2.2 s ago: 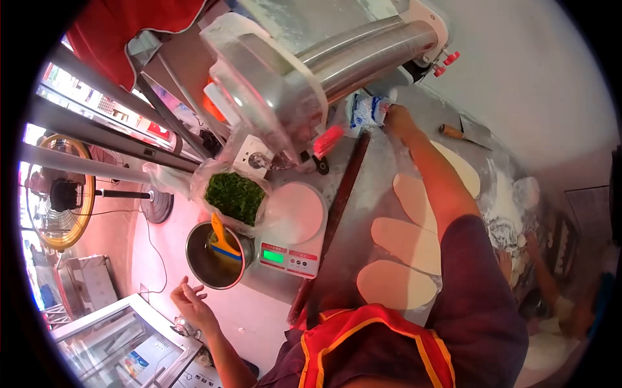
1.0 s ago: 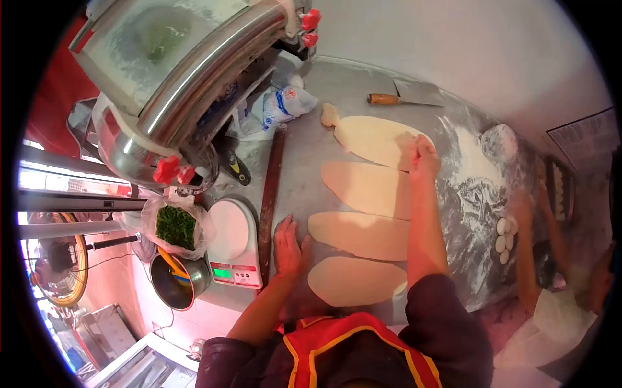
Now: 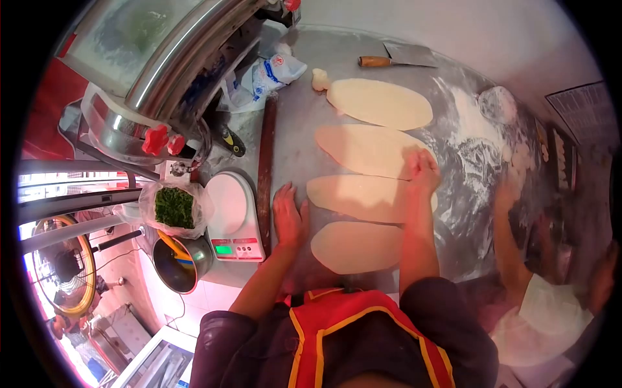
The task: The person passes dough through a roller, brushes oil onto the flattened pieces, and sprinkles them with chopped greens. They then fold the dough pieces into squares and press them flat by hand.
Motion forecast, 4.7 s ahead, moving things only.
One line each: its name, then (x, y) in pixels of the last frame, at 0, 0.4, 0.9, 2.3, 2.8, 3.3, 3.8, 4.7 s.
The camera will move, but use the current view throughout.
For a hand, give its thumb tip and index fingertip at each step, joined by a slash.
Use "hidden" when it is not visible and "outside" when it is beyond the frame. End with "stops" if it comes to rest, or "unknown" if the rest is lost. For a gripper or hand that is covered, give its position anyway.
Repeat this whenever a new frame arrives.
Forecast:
right hand: (420, 153)/(419, 147) (417, 161)/(418, 155) (334, 79)/(330, 73) (439, 202)/(440, 198) (398, 205)/(395, 199) (382, 252)/(378, 249) (392, 255)/(393, 246) (292, 69)/(290, 69)

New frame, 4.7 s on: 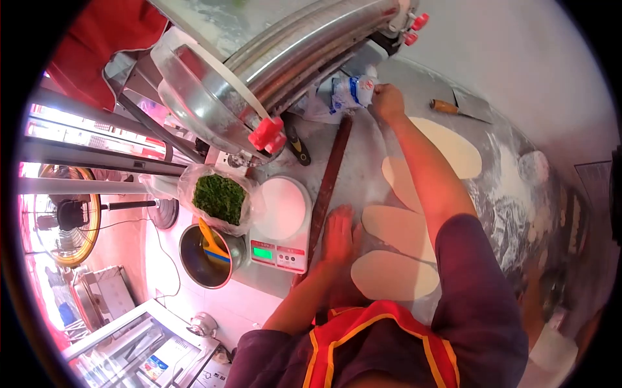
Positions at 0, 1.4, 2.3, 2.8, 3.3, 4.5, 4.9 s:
handful of chopped greens: hidden hidden hidden hidden hidden (437, 139) (441, 155)
right hand: (374, 94)/(371, 93) (436, 284)/(434, 281) (470, 153)/(466, 147) (290, 205)/(277, 191) (221, 201)/(214, 196) (442, 147)/(447, 134) (441, 159)/(439, 155)

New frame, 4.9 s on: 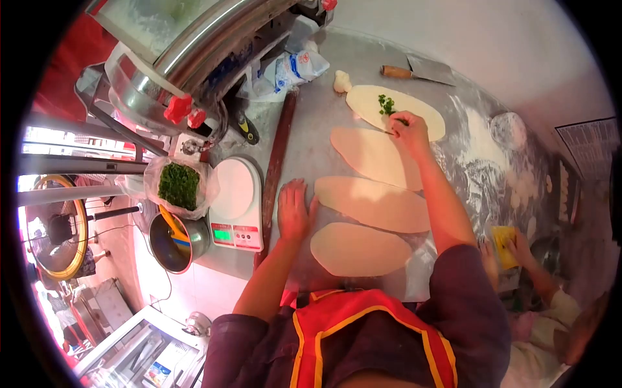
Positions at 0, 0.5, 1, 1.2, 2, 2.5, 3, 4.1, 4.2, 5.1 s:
handful of chopped greens: (397, 120) (380, 153) (379, 154) (379, 154) (379, 154) (379, 154) (379, 154) (379, 154) (379, 154) (380, 148)
handful of chopped greens: hidden hidden hidden hidden (364, 199) (348, 251) (347, 249) (356, 251) stops
right hand: (392, 122)/(390, 118) (379, 150)/(376, 138) (178, 192)/(169, 184) (178, 187)/(173, 182) (368, 204)/(364, 188) (353, 259)/(349, 246) (338, 281)/(339, 259) (363, 232)/(369, 211) (382, 230)/(393, 210) (382, 167)/(393, 148)

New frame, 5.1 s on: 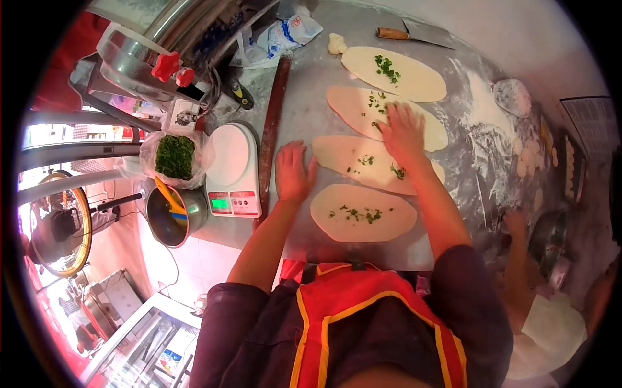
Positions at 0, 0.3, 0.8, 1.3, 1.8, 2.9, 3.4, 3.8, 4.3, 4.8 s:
flattened dough piece: (394, 74) (394, 74) (394, 74) (394, 74) (394, 74) (394, 74) (412, 76) (411, 76) (411, 78) (424, 78)
handful of chopped greens: (379, 108) (386, 114) (387, 121) stops
left hand: (314, 160)/(304, 149) (315, 160)/(306, 148) (314, 158)/(305, 147) (313, 159)/(305, 145) (312, 159)/(304, 146) (346, 63)/(345, 67) (400, 67)/(397, 64) (377, 70)/(382, 59) (384, 70)/(370, 69) (419, 71)/(417, 64)
right hand: (382, 125)/(392, 105) (384, 145)/(393, 124) (375, 83)/(384, 66) (371, 89)/(379, 72) (381, 92)/(376, 74) (427, 177)/(433, 152) (419, 99)/(422, 79) (387, 81)/(395, 61) (391, 78)/(393, 64) (424, 67)/(419, 62)

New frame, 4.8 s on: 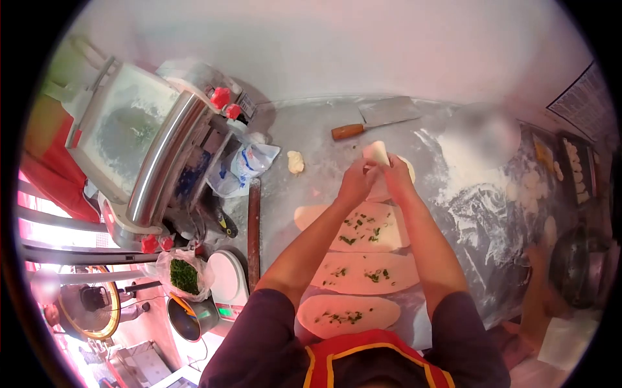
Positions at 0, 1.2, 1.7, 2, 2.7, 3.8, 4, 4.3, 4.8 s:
flattened dough piece: (361, 227) (361, 227) (361, 227) (361, 226) (374, 224) stops
small lump of dough: (295, 162) (295, 162) (295, 162) (295, 162) (295, 162) (297, 159) (297, 160) (301, 198) (294, 167)
left hand: (374, 172)/(371, 164) (350, 153)/(348, 145) (345, 197)/(344, 196) (311, 219)/(307, 214) (351, 223)/(342, 219) (297, 161)/(296, 155) (304, 173)/(306, 166) (293, 197)/(302, 190) (287, 169)/(296, 158)
right hand: (380, 163)/(377, 156) (395, 169)/(392, 164) (434, 201)/(431, 194) (421, 223)/(418, 215) (384, 247)/(380, 238) (380, 266)/(384, 242) (381, 264)/(386, 240) (375, 267)/(378, 246) (379, 268)/(382, 248)

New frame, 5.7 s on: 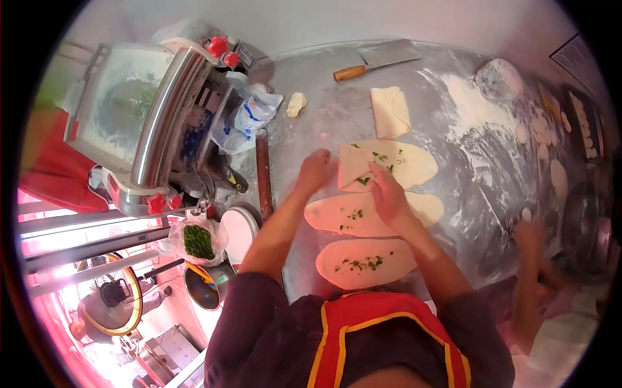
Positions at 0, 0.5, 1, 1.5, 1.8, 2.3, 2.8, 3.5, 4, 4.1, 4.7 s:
flattened dough piece: (386, 165) (394, 165) (394, 165) (401, 164) (390, 162) (394, 165) stops
flattened dough piece: (369, 214) (369, 214) (369, 214) (369, 214) (369, 214) (368, 213) (378, 219) (382, 222) (390, 223) stops
left hand: (336, 160)/(327, 158) (365, 161)/(363, 157) (385, 164)/(384, 152) (394, 172)/(395, 157) (385, 165)/(385, 153) (314, 195)/(308, 187) (343, 221)/(333, 217) (333, 210)/(324, 202) (355, 218)/(347, 211) (359, 219)/(352, 210) (347, 216)/(338, 215)
right hand: (375, 184)/(373, 166) (373, 158)/(370, 153) (403, 164)/(405, 149) (430, 163)/(435, 162) (394, 160)/(395, 156) (417, 188)/(418, 176) (398, 233)/(397, 221) (412, 236)/(411, 221) (385, 243)/(381, 229) (388, 236)/(386, 222) (381, 241)/(380, 227)

